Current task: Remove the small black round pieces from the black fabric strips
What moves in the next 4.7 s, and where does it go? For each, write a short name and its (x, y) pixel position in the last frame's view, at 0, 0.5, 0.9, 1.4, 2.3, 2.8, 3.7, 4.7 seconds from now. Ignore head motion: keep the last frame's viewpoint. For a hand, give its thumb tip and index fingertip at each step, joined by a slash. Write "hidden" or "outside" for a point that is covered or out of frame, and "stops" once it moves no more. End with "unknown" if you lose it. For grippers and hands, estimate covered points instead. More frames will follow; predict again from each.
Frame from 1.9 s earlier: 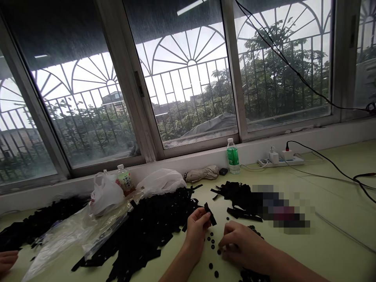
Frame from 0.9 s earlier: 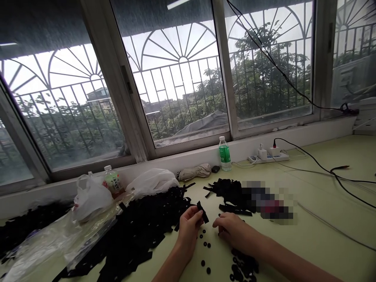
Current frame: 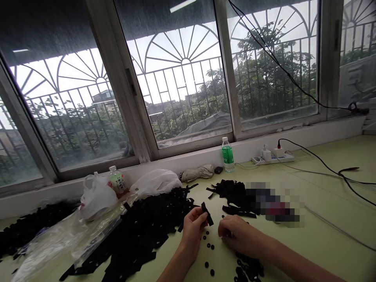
black fabric strip: (207, 214) (221, 222) (220, 223) (221, 224) (222, 226) (208, 210) hidden hidden
black fabric strip: hidden hidden hidden hidden hidden (229, 211) (234, 209) (232, 202)
left hand: (210, 213)/(206, 215) (224, 227)/(223, 226) (223, 223)/(221, 222) (222, 222)/(219, 225) (224, 224)/(220, 228) (209, 209)/(206, 213) (206, 224)/(209, 226) (207, 231)/(209, 233)
right hand: (228, 237)/(221, 240) (221, 222)/(221, 224) (222, 222)/(221, 225) (219, 222)/(221, 224) (224, 227)/(229, 230) (231, 202)/(229, 204) (244, 213)/(234, 206) (235, 198)/(233, 200)

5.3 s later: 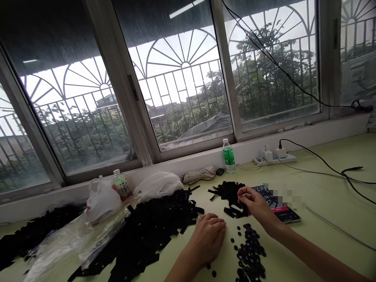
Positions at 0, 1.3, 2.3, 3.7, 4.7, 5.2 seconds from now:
black fabric strip: (240, 201) (227, 212) (221, 220) (222, 223) (202, 214) (197, 212)
left hand: (225, 230)/(234, 228) (218, 224)/(221, 228) (227, 223)/(226, 228) (224, 231)/(225, 230) (208, 213)/(208, 213) (202, 212)/(201, 210)
right hand: (238, 194)/(238, 196) (225, 222)/(219, 198) (224, 233)/(212, 211) (227, 235)/(213, 213) (233, 215)/(236, 222) (219, 243)/(207, 242)

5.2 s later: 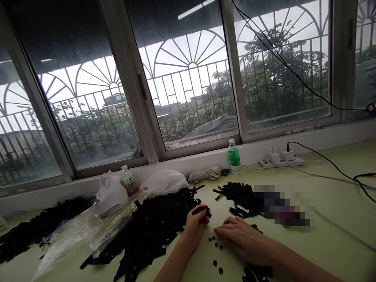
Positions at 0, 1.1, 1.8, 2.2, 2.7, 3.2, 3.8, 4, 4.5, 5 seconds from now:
black fabric strip: (203, 210) (210, 216) (220, 223) (222, 223) (221, 222) (215, 218) (212, 216) (212, 217) (195, 206) hidden
left hand: (208, 210)/(207, 208) (215, 215)/(215, 214) (224, 224)/(224, 220) (223, 222)/(223, 221) (223, 219)/(223, 220) (220, 216)/(220, 216) (219, 212)/(218, 217) (220, 213)/(219, 217) (192, 210)/(194, 202) (205, 232)/(213, 235)
right hand: (226, 240)/(214, 239) (238, 239)/(233, 243) (225, 222)/(224, 217) (226, 221)/(224, 215) (226, 223)/(223, 214) (225, 231)/(218, 215) (242, 200)/(239, 194) (241, 204)/(238, 201) (242, 204)/(240, 204) (238, 202)/(235, 205)

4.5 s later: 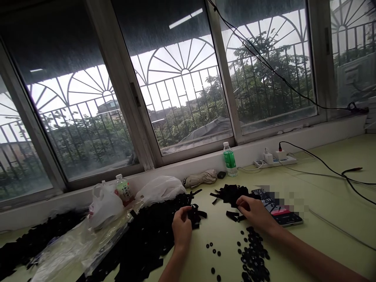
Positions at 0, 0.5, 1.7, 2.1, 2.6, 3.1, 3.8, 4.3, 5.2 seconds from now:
black fabric strip: (240, 211) (236, 208) (228, 218) (228, 222) (225, 226) (225, 225) (221, 223) (201, 214) (210, 218)
left hand: (190, 217)/(192, 209) (203, 239)/(211, 241) (219, 256)/(224, 254) (221, 258)/(226, 256) (224, 232)/(223, 232) (224, 230)/(221, 226) (224, 226)/(220, 221) (206, 214)/(203, 216) (214, 219)/(212, 220)
right hand: (239, 208)/(237, 207) (234, 206)/(231, 208) (230, 226)/(224, 212) (230, 229)/(224, 213) (229, 234)/(222, 220) (229, 237)/(218, 221) (227, 236)/(214, 222) (224, 248)/(223, 258) (230, 248)/(226, 252)

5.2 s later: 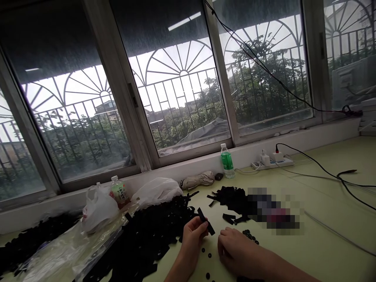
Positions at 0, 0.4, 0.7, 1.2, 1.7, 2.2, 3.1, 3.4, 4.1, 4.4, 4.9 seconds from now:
black fabric strip: (206, 222) (206, 221) (211, 228) (217, 233) (215, 232) (220, 235) (220, 235) stops
left hand: (209, 222)/(208, 224) (209, 223)/(208, 224) (214, 230)/(214, 228) (221, 238)/(220, 236) (220, 235)/(218, 234) (221, 233)/(217, 235) (220, 232)/(219, 235) (221, 233)/(219, 236) (222, 233)/(220, 236) (221, 232)/(218, 234) (223, 234)/(219, 237)
right hand: (226, 253)/(221, 256) (227, 254)/(220, 257) (225, 231)/(223, 238) (220, 232)/(219, 234) (218, 232)/(217, 234) (216, 234)/(219, 234) (220, 232)/(219, 235) (220, 232)/(218, 235) (224, 235)/(223, 237) (222, 233)/(221, 236) (224, 235)/(225, 238)

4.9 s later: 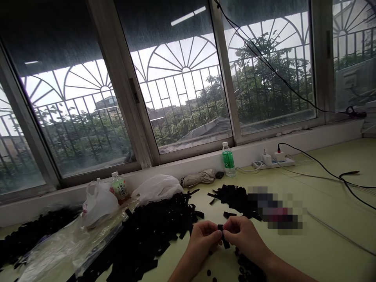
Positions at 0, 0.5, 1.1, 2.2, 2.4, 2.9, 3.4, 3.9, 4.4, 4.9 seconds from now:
black fabric strip: (223, 235) (223, 236) (215, 223) (199, 215) stops
black fabric strip: (230, 215) (230, 215) (230, 215) (230, 215) (235, 217) (231, 211) (236, 210) (238, 207) (234, 215) (231, 221)
left hand: (225, 232)/(220, 234) (225, 233)/(221, 236) (216, 220)/(212, 225) (202, 218)/(200, 219) (205, 223)/(205, 224) (208, 231)/(211, 232) (212, 252)/(215, 249) (233, 253)/(245, 255) (233, 259)/(239, 260) (220, 229)/(224, 231)
right hand: (225, 233)/(226, 236) (225, 234)/(227, 236) (225, 217)/(225, 223) (236, 218)/(232, 217) (235, 217)/(235, 223) (231, 207)/(233, 214) (234, 202)/(236, 209) (234, 212)/(227, 203) (231, 217)/(222, 203) (227, 225)/(217, 206)

